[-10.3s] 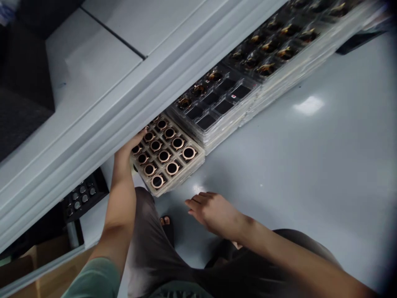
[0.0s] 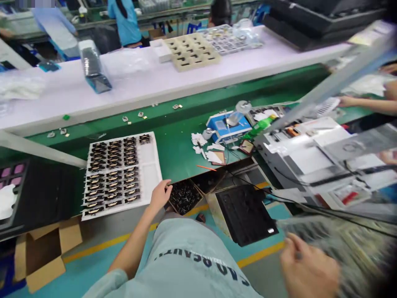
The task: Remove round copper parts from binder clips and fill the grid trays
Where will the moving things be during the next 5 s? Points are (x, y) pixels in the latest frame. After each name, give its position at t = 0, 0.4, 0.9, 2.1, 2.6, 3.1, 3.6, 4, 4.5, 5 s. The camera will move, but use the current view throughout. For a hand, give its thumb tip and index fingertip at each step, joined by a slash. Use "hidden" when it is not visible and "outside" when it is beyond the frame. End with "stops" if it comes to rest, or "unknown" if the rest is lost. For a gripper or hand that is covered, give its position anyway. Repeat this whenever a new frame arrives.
clear plastic grid tray: (315, 238) (180, 168) (181, 156) stops
bunch of black binder clips: (145, 139) (145, 139) (146, 137) (190, 173) (207, 168) (205, 173) (198, 171) (191, 180) (183, 185) (205, 190)
round copper part: hidden hidden hidden hidden hidden hidden (201, 172) (193, 179) hidden hidden
left hand: (170, 185)/(172, 181) (140, 156)/(143, 152) (146, 141)/(147, 140) (186, 174)/(184, 176) (208, 170)/(204, 167) (208, 176)/(202, 170) (200, 173)/(195, 171) (192, 180)/(189, 179) (185, 190)/(179, 184) (204, 200)/(202, 186)
right hand: (294, 243)/(291, 240) (180, 188)/(176, 188) (180, 186)/(182, 182) (204, 159)/(203, 160) (214, 172)/(213, 176) (206, 182)/(206, 181) (196, 192)/(194, 189) (189, 203)/(191, 208) (192, 188)/(192, 186) (213, 186)/(209, 190)

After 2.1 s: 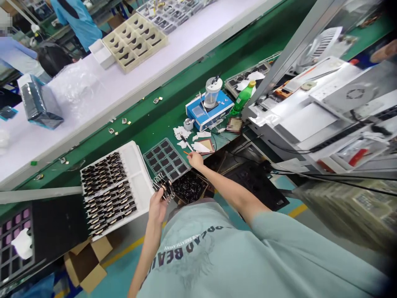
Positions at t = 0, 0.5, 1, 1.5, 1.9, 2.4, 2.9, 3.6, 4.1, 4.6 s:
bunch of black binder clips: (164, 187) (180, 177) (179, 183) (172, 183) (173, 189) (167, 195) (188, 196) (189, 195) hidden hidden
round copper part: hidden hidden hidden (178, 181) (175, 187) hidden hidden (196, 204) (193, 211) (195, 191)
round copper part: hidden hidden hidden hidden hidden hidden hidden hidden (184, 203) (187, 188)
left hand: (162, 188)/(163, 189) (181, 179)/(179, 175) (183, 185)/(179, 178) (176, 183)/(173, 180) (174, 189)/(172, 187) (171, 199)/(166, 193) (191, 204)/(188, 190) (194, 204)/(190, 187) (191, 210)/(189, 194) (196, 191)/(191, 186)
right hand: (187, 158)/(187, 159) (191, 177)/(192, 180) (184, 189)/(186, 188) (176, 203)/(176, 199) (177, 211)/(182, 214) (182, 191)/(183, 189) (195, 190)/(194, 192) (197, 186)/(194, 185) (195, 188)/(196, 189) (193, 196)/(193, 184)

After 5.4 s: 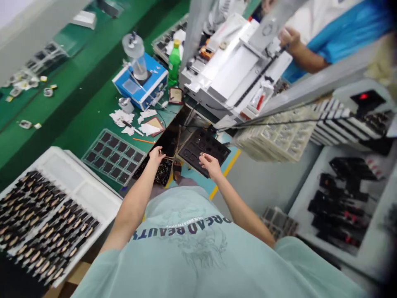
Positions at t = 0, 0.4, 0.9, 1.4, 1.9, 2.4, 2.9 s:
round copper part: (203, 156) (200, 205) (153, 177) (139, 165) stops
round copper part: (160, 152) (162, 172) (128, 215) (122, 218) (126, 210) (125, 182) (127, 180)
left hand: (163, 148)/(160, 148) (167, 169)/(164, 167) (131, 207)/(131, 207) (121, 211)/(121, 210) (126, 207)/(124, 203) (124, 181)/(123, 179) (124, 180)/(126, 179)
right hand: (201, 157)/(200, 155) (200, 200)/(200, 199) (154, 176)/(152, 174) (141, 163)/(139, 165) (143, 165)/(142, 168) (131, 179)/(130, 175) (132, 180)/(131, 179)

